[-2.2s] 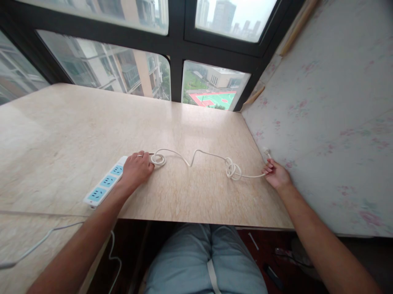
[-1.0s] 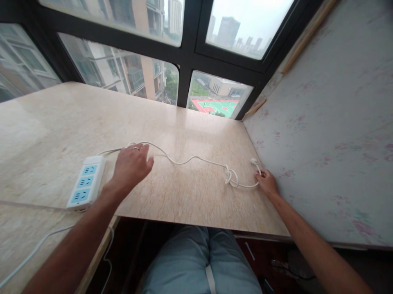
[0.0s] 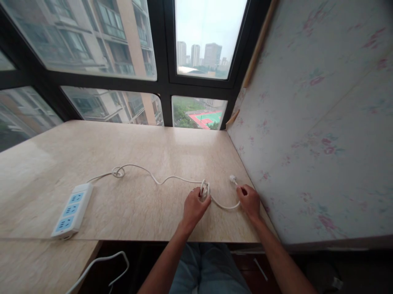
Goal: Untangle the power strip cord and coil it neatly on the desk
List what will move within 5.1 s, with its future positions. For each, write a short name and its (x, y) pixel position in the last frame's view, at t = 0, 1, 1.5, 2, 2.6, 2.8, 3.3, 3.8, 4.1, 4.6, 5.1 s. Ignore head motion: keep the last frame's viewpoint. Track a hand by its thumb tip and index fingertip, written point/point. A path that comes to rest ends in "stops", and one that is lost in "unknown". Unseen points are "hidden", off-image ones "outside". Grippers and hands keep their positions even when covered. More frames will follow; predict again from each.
left hand: (209, 196)/(205, 195) (205, 197)/(203, 194) (202, 197)/(203, 193) (197, 207)/(198, 201) (200, 203)/(200, 198) (202, 204)/(204, 198) (201, 200)/(204, 199) (186, 211)/(190, 209) (188, 214)/(187, 208) (191, 200)/(192, 201) (164, 224)/(166, 223)
right hand: (239, 186)/(240, 194) (234, 199)/(232, 201) (215, 205)/(211, 196) (209, 196)/(209, 197) (208, 187)/(207, 186) (215, 193)/(213, 189) (203, 196)/(204, 198) (206, 192)/(208, 197) stops

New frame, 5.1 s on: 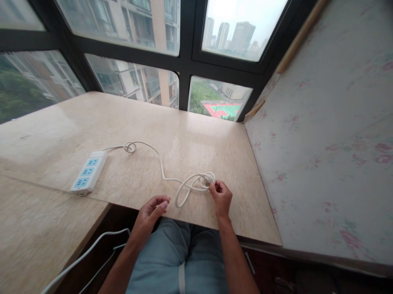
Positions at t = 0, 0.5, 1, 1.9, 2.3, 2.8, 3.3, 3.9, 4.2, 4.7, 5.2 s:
white and blue power strip with cord: (89, 172) (87, 173) (83, 174) (84, 175) (85, 175) (86, 175) (83, 177) (78, 178) (80, 177) (82, 175) (84, 174)
left hand: (167, 200)/(169, 200) (202, 180)/(205, 178) (134, 193)/(131, 188) (182, 177)/(180, 174) (193, 169)/(189, 169) (183, 163)/(184, 162) (170, 152)/(176, 155) (139, 149)/(145, 152) (126, 149)/(133, 151) (133, 163)/(137, 163) (141, 173)/(146, 173)
right hand: (211, 183)/(211, 185) (213, 183)/(212, 185) (217, 181)/(217, 183) (228, 185)/(225, 185) (217, 188)/(219, 189) (219, 188)/(214, 187) (196, 191)/(200, 172) (221, 171)/(218, 172) (246, 165)/(245, 165) (246, 164)/(248, 164) (236, 178)/(237, 170)

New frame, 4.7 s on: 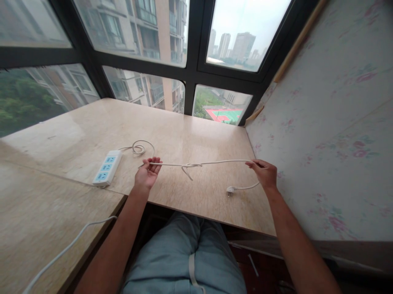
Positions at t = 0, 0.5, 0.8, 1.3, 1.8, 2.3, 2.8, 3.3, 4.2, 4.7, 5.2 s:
left hand: (146, 160)/(150, 160) (153, 169)/(157, 170) (162, 185)/(161, 181) (190, 187)/(188, 178) (199, 184)/(198, 180) (208, 191)/(207, 187) (205, 189)/(206, 187) (193, 181)/(194, 186) (196, 185)/(197, 185) stops
right hand: (247, 162)/(249, 162) (238, 176)/(239, 169) (225, 186)/(228, 176) (239, 184)/(240, 179) (244, 184)/(249, 179) (231, 181)/(231, 168) (206, 188)/(202, 187) (219, 196)/(219, 195) (198, 193)/(198, 195) (229, 226)/(222, 226) (210, 205)/(205, 200)

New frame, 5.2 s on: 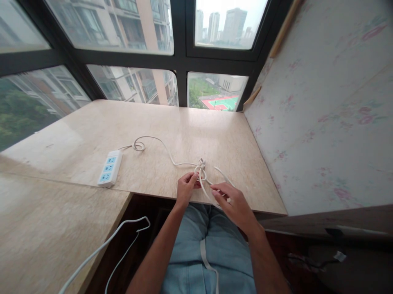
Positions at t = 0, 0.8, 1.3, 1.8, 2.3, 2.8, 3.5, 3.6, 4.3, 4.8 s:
left hand: (199, 173)/(200, 175) (193, 171)/(195, 175) (183, 170)/(183, 171) (150, 170)/(152, 169) (195, 175)/(196, 173) (232, 174)/(233, 178) (130, 166)/(115, 158) (134, 164)/(122, 153) (148, 152)/(150, 153) (161, 146)/(161, 147)
right hand: (214, 192)/(209, 187) (250, 187)/(245, 185) (282, 170)/(280, 169) (266, 129)/(261, 130) (251, 135)/(251, 134) (208, 167)/(203, 155) (240, 154)/(235, 150) (244, 152)/(235, 144) (164, 145)/(163, 144) (203, 144)/(199, 146)

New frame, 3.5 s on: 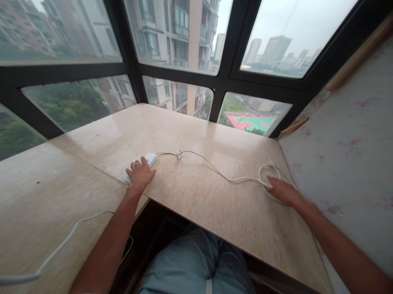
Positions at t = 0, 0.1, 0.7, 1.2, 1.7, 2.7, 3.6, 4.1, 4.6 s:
white and blue power strip with cord: (141, 167) (141, 169) (136, 171) (146, 168) (182, 163) (195, 175) (195, 174) (199, 175) (206, 178)
left hand: (155, 169)/(145, 158) (159, 168)/(151, 155) (174, 159)/(175, 161) (188, 158)/(188, 159) (218, 165)/(222, 171) (236, 198)/(231, 200) (237, 213)/(240, 211) (236, 208)/(241, 207) (234, 201)/(236, 200)
right hand: (271, 187)/(265, 180) (277, 186)/(266, 174) (191, 157)/(189, 155) (231, 166)/(226, 167) (258, 196)/(245, 179) (247, 191)/(249, 194) (255, 209)/(247, 193) (255, 212)/(245, 210) (270, 210)/(266, 206)

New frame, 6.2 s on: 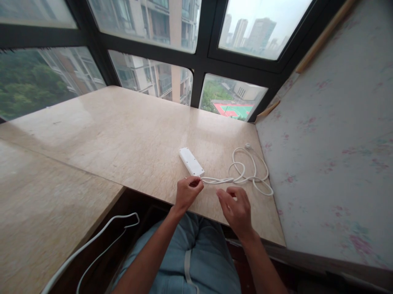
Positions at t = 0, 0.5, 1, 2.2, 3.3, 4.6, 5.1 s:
white and blue power strip with cord: (192, 163) (191, 163) (198, 166) (224, 180) (164, 155) (152, 153) (150, 151)
left hand: (202, 182)/(203, 180) (201, 182)/(202, 181) (192, 177)/(192, 176) (214, 207)/(215, 207) (163, 154)/(163, 152) (153, 148)/(151, 149) (153, 148)/(150, 148)
right hand: (220, 194)/(217, 190) (207, 184)/(206, 184) (215, 187)/(213, 185) (239, 138)/(235, 145) (188, 171)/(195, 162) (237, 191)/(233, 184) (251, 191)/(262, 178)

